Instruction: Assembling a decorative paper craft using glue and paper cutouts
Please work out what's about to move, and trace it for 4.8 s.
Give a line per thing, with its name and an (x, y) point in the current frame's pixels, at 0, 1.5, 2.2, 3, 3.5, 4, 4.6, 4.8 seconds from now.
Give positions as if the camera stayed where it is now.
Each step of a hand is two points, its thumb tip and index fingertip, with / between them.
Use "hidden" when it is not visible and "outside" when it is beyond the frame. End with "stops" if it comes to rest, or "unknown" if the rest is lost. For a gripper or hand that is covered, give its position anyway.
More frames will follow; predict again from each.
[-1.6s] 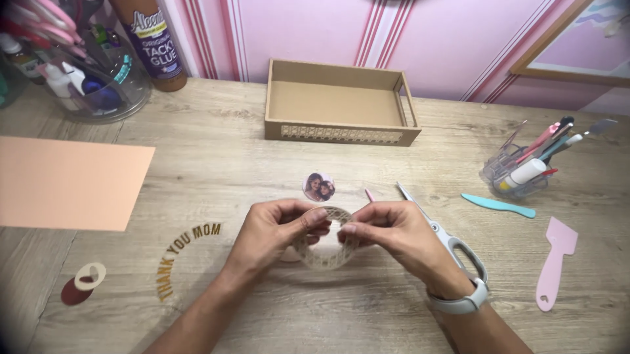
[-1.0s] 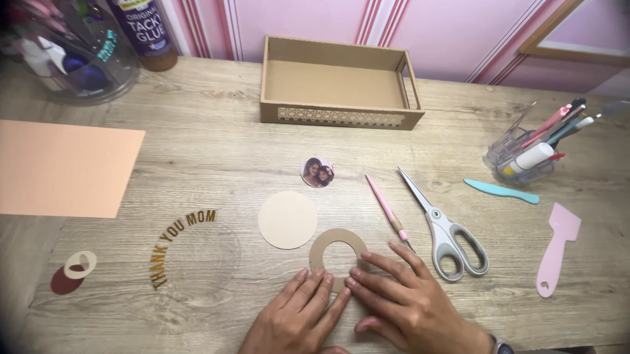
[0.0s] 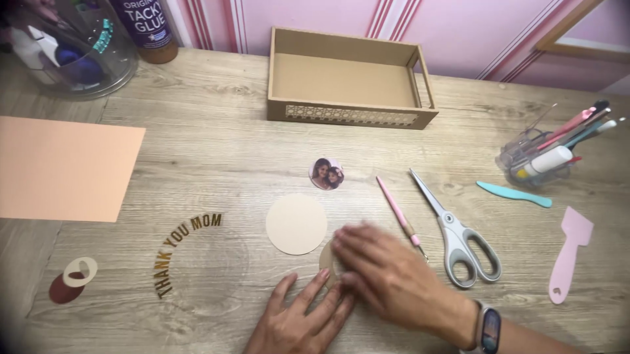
tan lattice-patterned paper ring: (345, 264) (348, 296) (354, 246) (352, 247) (354, 259) (353, 268) (342, 251) (347, 255)
left hand: (334, 317)/(354, 296) (347, 299)/(323, 316) (356, 287)/(333, 238) (354, 282)/(339, 255) (341, 260)/(345, 257) (353, 251)/(353, 253) (332, 233)/(331, 240) (339, 237)/(336, 244)
right hand: (342, 279)/(331, 245) (407, 284)/(415, 270) (380, 272)/(382, 253) (375, 271)/(374, 258) (380, 257)/(374, 257) (369, 249)/(363, 250) (405, 207)/(408, 247) (406, 208)/(407, 249)

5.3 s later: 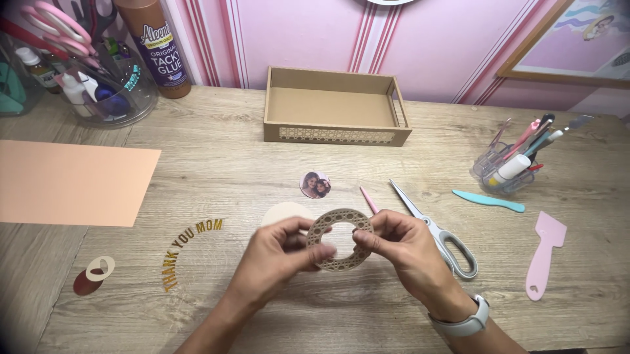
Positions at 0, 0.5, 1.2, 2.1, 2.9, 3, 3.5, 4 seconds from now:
tan lattice-patterned paper ring: (340, 240) (330, 228) (328, 259) (334, 252) (329, 250) (329, 253) (342, 277) (331, 281)
left hand: (332, 251)/(328, 230) (335, 253)/(317, 223) (321, 233)/(324, 232) (318, 244)/(321, 240) (320, 275)/(310, 240) (320, 281)/(307, 240) (280, 240)/(276, 205) (290, 249)/(280, 204)
right hand: (355, 236)/(361, 238) (342, 252)/(343, 247) (342, 241)/(339, 246) (350, 236)/(346, 240) (351, 264)/(350, 255) (351, 267)/(354, 259) (360, 266)/(358, 260) (314, 264)/(309, 206)

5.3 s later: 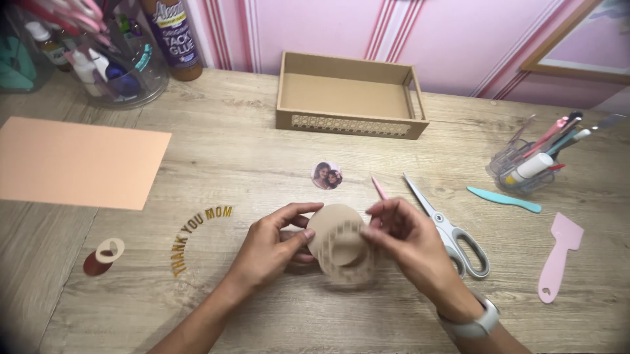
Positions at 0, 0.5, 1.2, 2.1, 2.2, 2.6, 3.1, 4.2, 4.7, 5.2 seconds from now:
tan lattice-patterned paper ring: (348, 253) (336, 228) (333, 221) (332, 217) (332, 217) (332, 228) (329, 236) (333, 236) stops
cream paper disc: (336, 234) (336, 227) (333, 221) (332, 216) (332, 216) (332, 228) (329, 236) stops
left hand: (314, 235)/(323, 209) (315, 233)/(318, 202) (310, 229)/(308, 198) (311, 224)/(306, 194) (311, 225)/(307, 195) (330, 257)/(312, 187) (337, 275)/(324, 198) (339, 273)/(330, 202) (339, 274)/(327, 200) (341, 274)/(331, 203)
right hand: (362, 236)/(367, 219) (358, 225)/(364, 207) (355, 238)/(355, 227) (354, 243)/(359, 229) (353, 242)/(358, 231) (353, 250)/(358, 243) (351, 258)/(354, 235) (357, 252)/(360, 236) (355, 252)/(355, 233) (358, 250)/(358, 231)

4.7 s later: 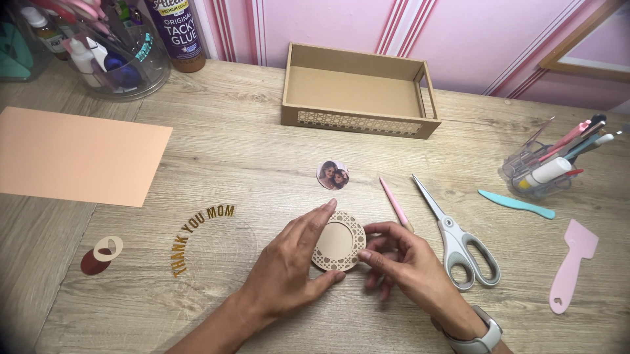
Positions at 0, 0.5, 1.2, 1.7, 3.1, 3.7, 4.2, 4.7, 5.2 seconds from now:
tan lattice-patterned paper ring: (336, 241) (339, 242) (333, 238) (331, 238) (319, 289) (321, 288) (327, 281) (328, 282) (329, 287)
small white glue bottle with yellow tip: (545, 173) (545, 173) (545, 173) (547, 191) (383, 267) (390, 262) (363, 322) (366, 317) (369, 331)
left hand: (344, 278)/(333, 202) (346, 279)/(338, 206) (341, 272)/(334, 202) (345, 276)/(324, 198) (324, 287)/(327, 237) (322, 283)/(325, 231) (328, 343)/(324, 231) (325, 343)/(322, 232) (325, 351)/(326, 233)
right hand: (360, 256)/(360, 235) (364, 254)/(364, 233) (535, 166)/(568, 168) (559, 191)/(568, 187) (387, 268)/(387, 255) (394, 265)/(393, 253) (363, 326)/(366, 302) (365, 325)/(363, 302) (368, 329)/(367, 303)

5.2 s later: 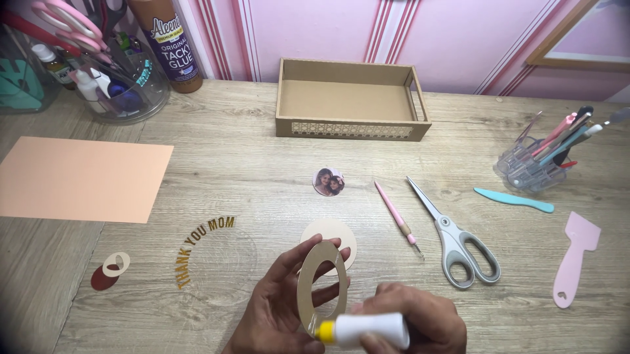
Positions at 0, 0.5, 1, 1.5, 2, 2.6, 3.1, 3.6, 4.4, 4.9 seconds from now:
small white glue bottle with yellow tip: (363, 330) (369, 313) (371, 321) (378, 298) (379, 287) (380, 267) (381, 261) (377, 273) (384, 290) (369, 324)
left hand: (319, 350)/(319, 238) outside/(318, 235) outside/(314, 235) outside/(314, 235) (314, 350)/(314, 236) (307, 289)/(318, 237) (310, 346)/(322, 242) (308, 338)/(325, 245) (308, 311)/(319, 240) (314, 343)/(315, 229)
right hand: (360, 327)/(360, 303) (363, 323)/(358, 303) (367, 319)/(361, 298) (374, 308)/(370, 289) (380, 286)/(377, 271) (384, 269)/(380, 258) (382, 268)/(379, 254) (381, 272)/(379, 256) (381, 288)/(379, 276) (363, 331)/(361, 305)

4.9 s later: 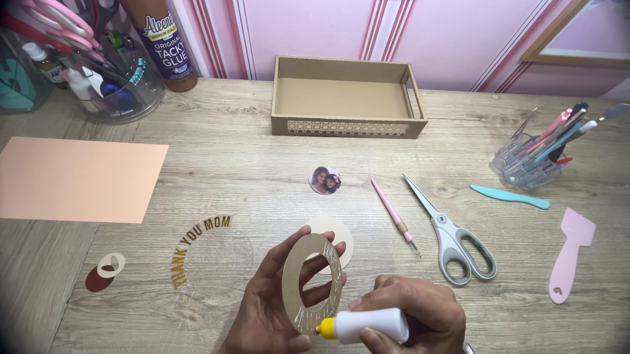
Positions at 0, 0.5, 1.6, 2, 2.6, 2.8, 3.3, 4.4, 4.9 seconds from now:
tan lattice-patterned paper ring: (312, 283) (314, 284) (297, 274) (310, 257) (326, 255) (327, 254) (297, 243) (128, 272) (170, 259)
cream paper disc: (325, 245) (325, 245) (325, 245) (325, 245) (325, 245) (325, 245) (325, 245) (345, 257) (348, 258)
small white glue bottle with yellow tip: (363, 325) (352, 327) (570, 155) (542, 158) (525, 167) stops
left hand: (307, 346)/(309, 230) (302, 301)/(312, 233) (279, 284)/(286, 226) (322, 297)/(299, 216) (326, 288)/(332, 208) (330, 288)/(328, 204) (319, 290)/(301, 205) (113, 264)/(96, 186) (135, 315)/(138, 185)
right hand: (358, 333)/(356, 306) (346, 335)/(344, 306) (562, 154)/(575, 159) (536, 153)/(551, 161) (349, 290)/(345, 229) (346, 284)/(340, 223) (344, 273)/(341, 208) (328, 290)/(312, 227) (292, 324)/(274, 259)

